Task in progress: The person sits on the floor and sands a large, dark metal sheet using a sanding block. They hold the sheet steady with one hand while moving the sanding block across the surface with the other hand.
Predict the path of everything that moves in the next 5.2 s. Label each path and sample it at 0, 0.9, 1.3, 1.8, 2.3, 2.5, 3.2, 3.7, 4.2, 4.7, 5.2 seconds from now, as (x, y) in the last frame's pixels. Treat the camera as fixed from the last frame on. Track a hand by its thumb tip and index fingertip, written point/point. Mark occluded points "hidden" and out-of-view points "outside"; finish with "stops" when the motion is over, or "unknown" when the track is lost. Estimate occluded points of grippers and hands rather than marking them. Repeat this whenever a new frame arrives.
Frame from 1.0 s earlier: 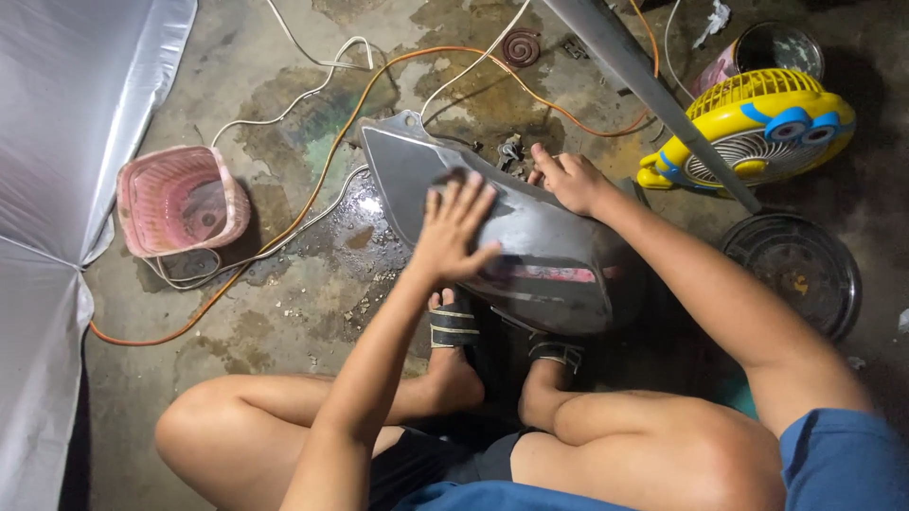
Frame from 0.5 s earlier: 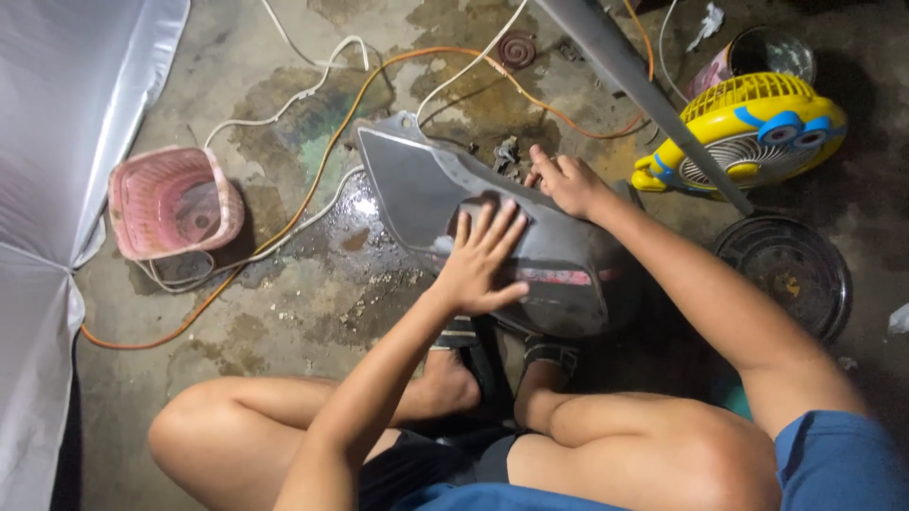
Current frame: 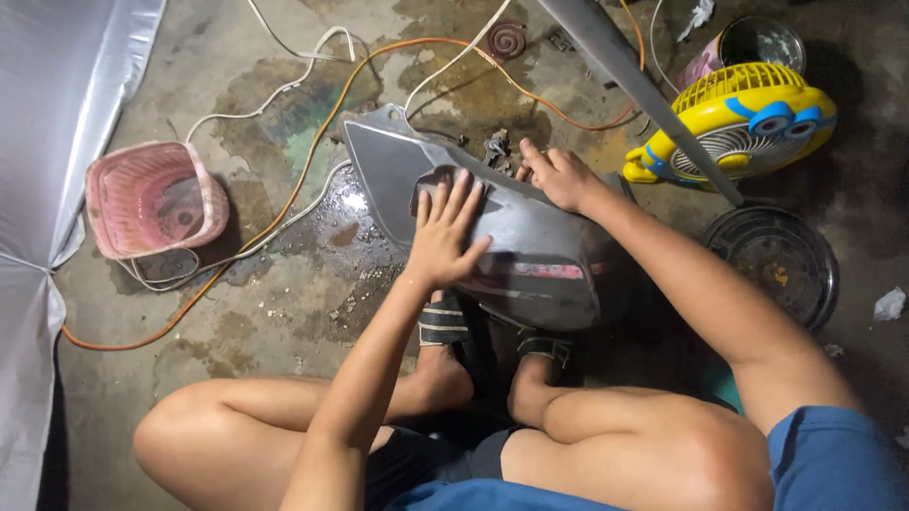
dark sandpaper piece: (446, 197) (460, 196) (455, 186) (491, 220) (443, 190) (462, 205) (437, 197) (498, 241) (441, 200) (492, 238) (446, 203)
left hand: (491, 241)/(481, 186) (506, 247)/(488, 182) (495, 245)/(479, 173) (538, 304)/(519, 212) (506, 243)/(463, 172) (515, 266)/(485, 187) (498, 239)/(456, 177) (555, 304)/(520, 226) (507, 226)/(456, 180) (574, 303)/(509, 220) (526, 233)/(455, 176)

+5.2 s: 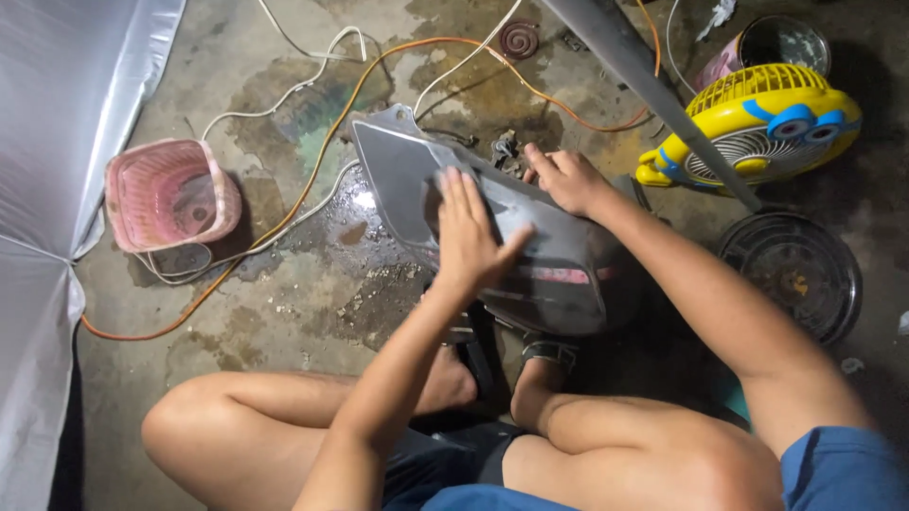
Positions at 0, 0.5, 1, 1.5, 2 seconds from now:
dark sandpaper piece: (454, 202) (464, 224) (486, 221) (454, 201) (495, 237)
left hand: (535, 233)/(464, 174) (549, 269)/(477, 203) (563, 269)/(503, 197) (538, 232)/(468, 174) (576, 300)/(514, 220)

